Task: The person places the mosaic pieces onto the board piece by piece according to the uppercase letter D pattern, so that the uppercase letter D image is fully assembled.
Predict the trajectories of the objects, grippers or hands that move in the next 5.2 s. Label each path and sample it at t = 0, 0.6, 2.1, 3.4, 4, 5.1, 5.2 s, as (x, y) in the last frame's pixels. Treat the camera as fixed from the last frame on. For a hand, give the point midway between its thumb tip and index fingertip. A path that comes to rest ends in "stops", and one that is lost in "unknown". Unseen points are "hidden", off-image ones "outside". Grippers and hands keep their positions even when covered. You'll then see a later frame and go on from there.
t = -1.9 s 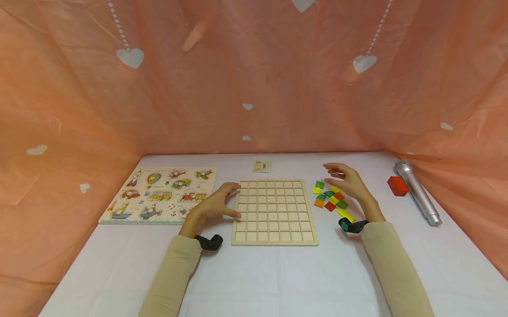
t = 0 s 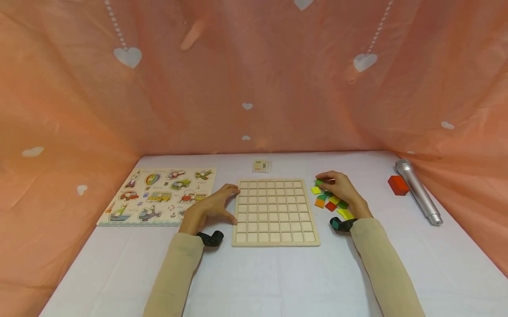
light green square tile: (319, 183) (271, 180) (252, 192) stops
light green square tile: (343, 205) (343, 205) (343, 205) (343, 205) (343, 204) (345, 196) (343, 192)
right hand: (314, 181) (267, 180) (248, 191) (305, 178) (339, 199) (340, 195) (337, 192)

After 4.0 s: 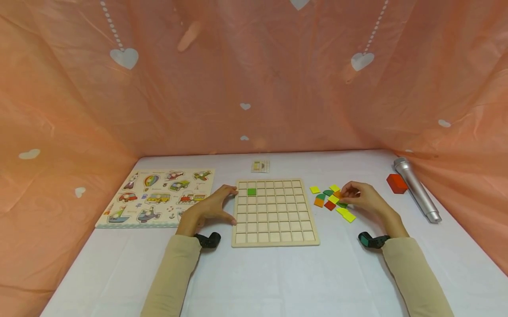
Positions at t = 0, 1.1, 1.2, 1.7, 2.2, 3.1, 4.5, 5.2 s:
light green square tile: (342, 203) (344, 195) (342, 191) (287, 180) (263, 187) (260, 191) stops
yellow mosaic tile: (315, 189) (315, 189) (315, 189) (315, 189) (315, 189) (315, 189) (313, 186) (295, 174)
right hand: (338, 198) (339, 195) (336, 191) (282, 181) (257, 188) (257, 190) (307, 187) (291, 175)

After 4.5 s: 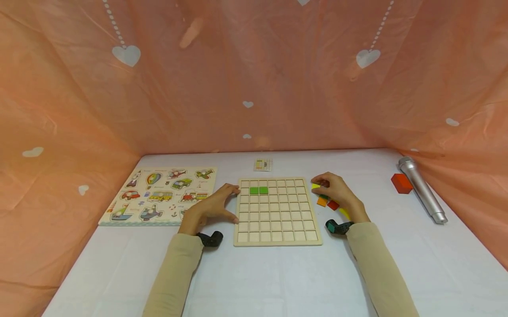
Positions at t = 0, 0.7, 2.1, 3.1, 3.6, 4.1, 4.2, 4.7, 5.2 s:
yellow mosaic tile: (316, 186) (298, 173) (272, 190) stops
dark green quarter-circle tile: (329, 191) (329, 191) (329, 191) (328, 190) (329, 186) (299, 181) (293, 183) (283, 196) (282, 197)
right hand: (310, 187) (294, 174) (271, 188) (324, 191) (324, 188) (294, 184) (288, 185) (278, 197) (278, 199)

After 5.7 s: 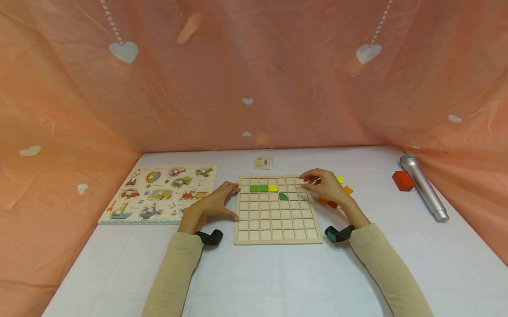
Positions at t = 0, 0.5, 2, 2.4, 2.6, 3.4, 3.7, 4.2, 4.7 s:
red square tile: (333, 203) (333, 203) (305, 188) (285, 197) (285, 203) stops
right hand: (299, 183) (332, 191) (301, 189) (281, 199) (281, 203) (280, 206) (285, 202) (320, 191) (319, 194)

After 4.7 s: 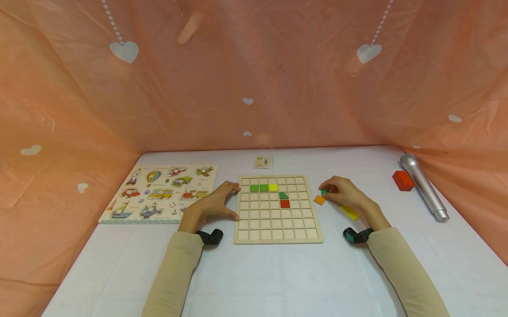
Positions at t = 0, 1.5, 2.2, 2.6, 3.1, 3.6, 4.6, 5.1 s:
dark green quarter-circle tile: (324, 192) (317, 189) (285, 209) stops
yellow quarter-circle tile: (346, 209) (346, 209) (346, 209) (346, 209) (346, 209) (345, 208) (344, 207) (336, 206)
right hand: (319, 193) (310, 192) (279, 212) (279, 214) (280, 214) (295, 200) (339, 209) (333, 209)

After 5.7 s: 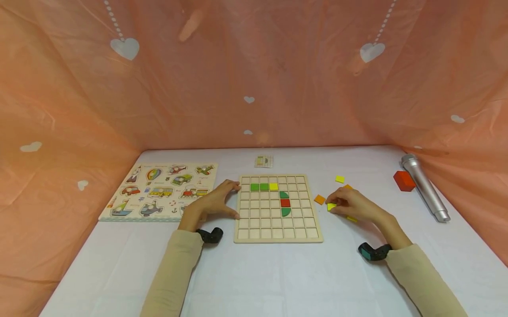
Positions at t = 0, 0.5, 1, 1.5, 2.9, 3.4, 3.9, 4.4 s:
yellow quarter-circle tile: (331, 206) (291, 209) (276, 221) (275, 223) (275, 222) (275, 222) (275, 222) hidden
orange square tile: (320, 200) (320, 200) (320, 200) (320, 200) (311, 194) (269, 214) (265, 222) (265, 223)
right hand: (325, 208) (287, 211) (271, 224) (271, 223) (307, 197) (265, 216) (262, 224) (263, 221)

